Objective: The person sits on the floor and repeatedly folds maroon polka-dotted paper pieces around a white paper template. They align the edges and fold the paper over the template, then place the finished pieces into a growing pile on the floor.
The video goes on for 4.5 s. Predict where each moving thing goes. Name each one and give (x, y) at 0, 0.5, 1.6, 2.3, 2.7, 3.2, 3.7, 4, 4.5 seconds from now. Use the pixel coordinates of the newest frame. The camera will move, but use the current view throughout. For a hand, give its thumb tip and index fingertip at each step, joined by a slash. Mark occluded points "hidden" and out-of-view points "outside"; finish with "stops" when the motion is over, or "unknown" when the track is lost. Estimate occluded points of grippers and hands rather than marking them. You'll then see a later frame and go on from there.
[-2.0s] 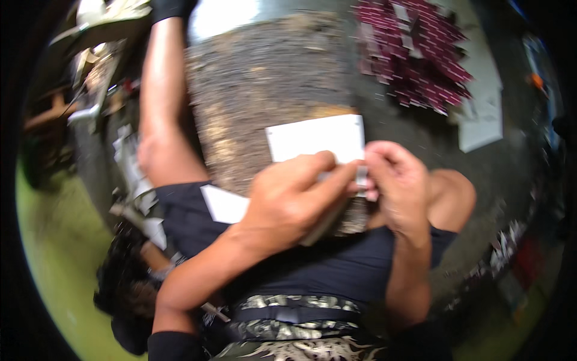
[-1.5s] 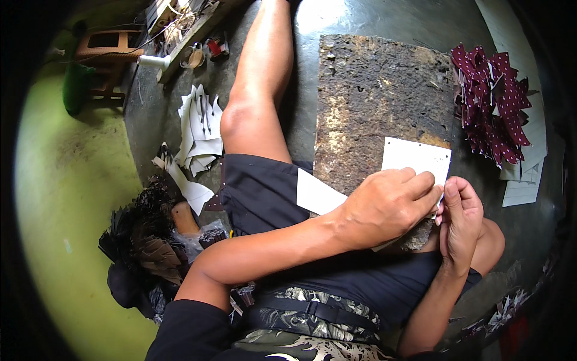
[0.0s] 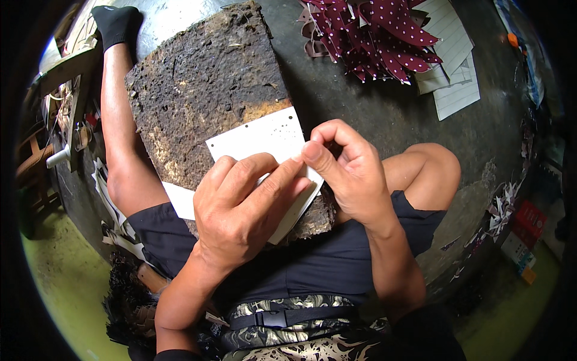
maroon polka-dot piece with white backing: (296, 208) (300, 204) (310, 200) (334, 174) (327, 180) (328, 176) (328, 172) (329, 169) (332, 162)
left hand: (296, 185)/(298, 158) (294, 185)/(296, 162) (294, 186)/(292, 168) (298, 184)/(298, 169) stops
right hand: (301, 142)/(306, 147) (308, 136)/(306, 148) (310, 124)/(316, 137) (375, 102)/(359, 101) (309, 144)/(359, 91) (308, 140)/(345, 85) (308, 140)/(339, 93) (310, 139)/(338, 95) (318, 136)/(342, 98)

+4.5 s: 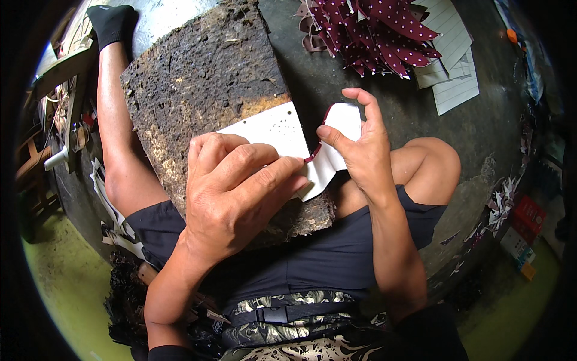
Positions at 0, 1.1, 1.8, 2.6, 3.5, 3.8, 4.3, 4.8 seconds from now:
maroon polka-dot piece with white backing: (331, 157) (321, 175) (329, 166) (303, 250) (310, 169) (312, 168) (308, 172) (309, 171)
left hand: (292, 184)/(296, 164) (296, 174)/(292, 152) (307, 173)/(312, 148) (278, 243)/(270, 226) (291, 173)/(296, 152) (294, 174)/(301, 151) (293, 178)/(293, 157) (293, 181)/(296, 157)
right hand: (316, 131)/(341, 93) (300, 145)/(310, 148) (318, 136)/(318, 145) (306, 230)/(297, 200) (302, 135)/(304, 140) (306, 133)/(306, 141) (303, 129)/(302, 142) (308, 122)/(305, 139)

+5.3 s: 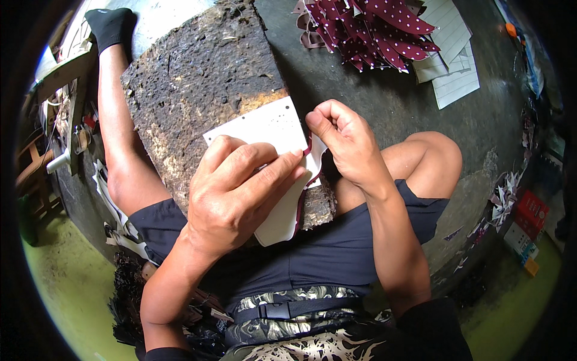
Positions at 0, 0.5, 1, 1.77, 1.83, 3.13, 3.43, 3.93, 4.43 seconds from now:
maroon polka-dot piece with white backing: (288, 203) (304, 193) (318, 190) (335, 167) (334, 167) hidden hidden hidden hidden
maroon polka-dot piece with white backing: hidden hidden hidden hidden hidden hidden (118, 185) (102, 195) (261, 190)
left hand: (290, 178)/(297, 152) (290, 177)/(297, 154) (292, 173)/(295, 157) (290, 178)/(303, 158) (291, 178)/(303, 157) (117, 194)/(112, 184) (119, 192)/(113, 192) (100, 202)/(96, 194) (239, 192)/(241, 183)
right hand: (306, 115)/(306, 125) (305, 112)/(308, 121) (313, 109)/(320, 114) (402, 104)/(377, 99) (400, 120)/(377, 105) (388, 141)/(375, 132) (385, 134)/(372, 126) (385, 132)/(380, 118) (322, 162)/(312, 153)

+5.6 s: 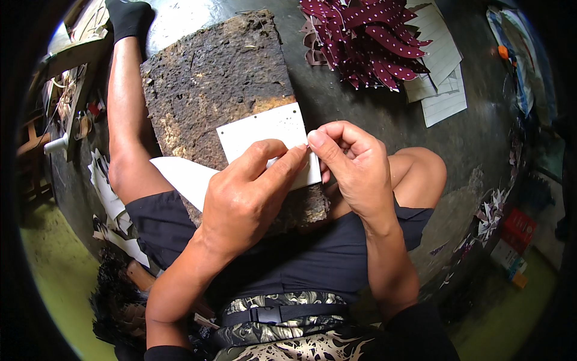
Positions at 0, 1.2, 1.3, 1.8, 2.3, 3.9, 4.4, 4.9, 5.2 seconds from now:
maroon polka-dot piece with white backing: (200, 182) (293, 181) (295, 182) (295, 188) (295, 194) (318, 180) (320, 175) (320, 172) (321, 169)
left hand: (287, 170)/(303, 146) (287, 173)/(295, 154) (288, 172)/(295, 153) (288, 177)/(294, 159) (288, 179)/(296, 161) (291, 180)/(298, 162) (289, 182)/(298, 162) (293, 180)/(298, 162) (293, 179)/(299, 162)
right hand: (311, 136)/(306, 141) (310, 127)/(302, 141) (311, 127)/(302, 143) (309, 120)/(304, 135) (309, 113)/(309, 127) (313, 140)/(347, 100) (314, 136)/(339, 109) (313, 136)/(333, 116) (316, 137)/(330, 121)

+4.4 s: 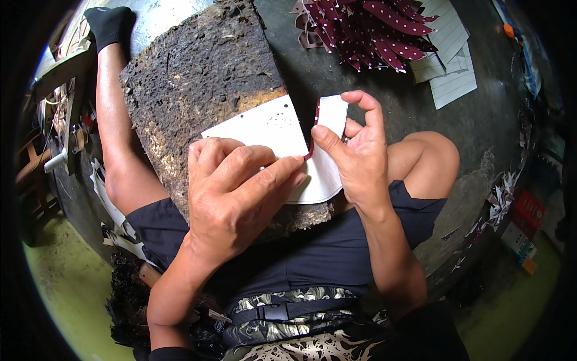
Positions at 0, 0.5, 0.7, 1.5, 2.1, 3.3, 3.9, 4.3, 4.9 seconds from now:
maroon polka-dot piece with white backing: (323, 171) (323, 166) (323, 164) (318, 170) (320, 169) (390, 151) (303, 213) (314, 192) (313, 182)
left hand: (289, 181)/(296, 160) (293, 179)/(296, 161) (293, 178)/(296, 161) (295, 178)/(297, 160) (292, 177)/(295, 158) (363, 216)/(354, 177) (289, 200)/(284, 183) (298, 165)/(292, 141) (296, 168)/(295, 143)
right hand: (313, 127)/(340, 95) (313, 127)/(334, 102) (316, 126)/(331, 108) (324, 133)/(331, 124) (310, 139)/(310, 142) (429, 132)/(410, 127) (305, 184)/(307, 158) (306, 140)/(308, 133) (311, 131)/(303, 129)

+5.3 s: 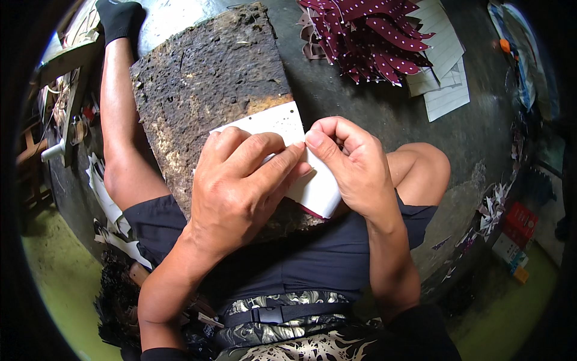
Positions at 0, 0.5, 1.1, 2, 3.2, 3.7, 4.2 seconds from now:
maroon polka-dot piece with white backing: (314, 185) (311, 182) (315, 176) (318, 160) (324, 152) (504, 41) hidden
left hand: (297, 171)/(297, 147) (294, 171)/(295, 153) (290, 171)/(293, 155) (292, 175)/(295, 158) (293, 179)/(303, 158) (296, 167)/(310, 151) (234, 203)/(229, 196)
right hand: (307, 133)/(303, 141) (303, 130)/(305, 139) (308, 126)/(307, 139) (315, 118)/(317, 130) (339, 108)/(346, 116) unknown

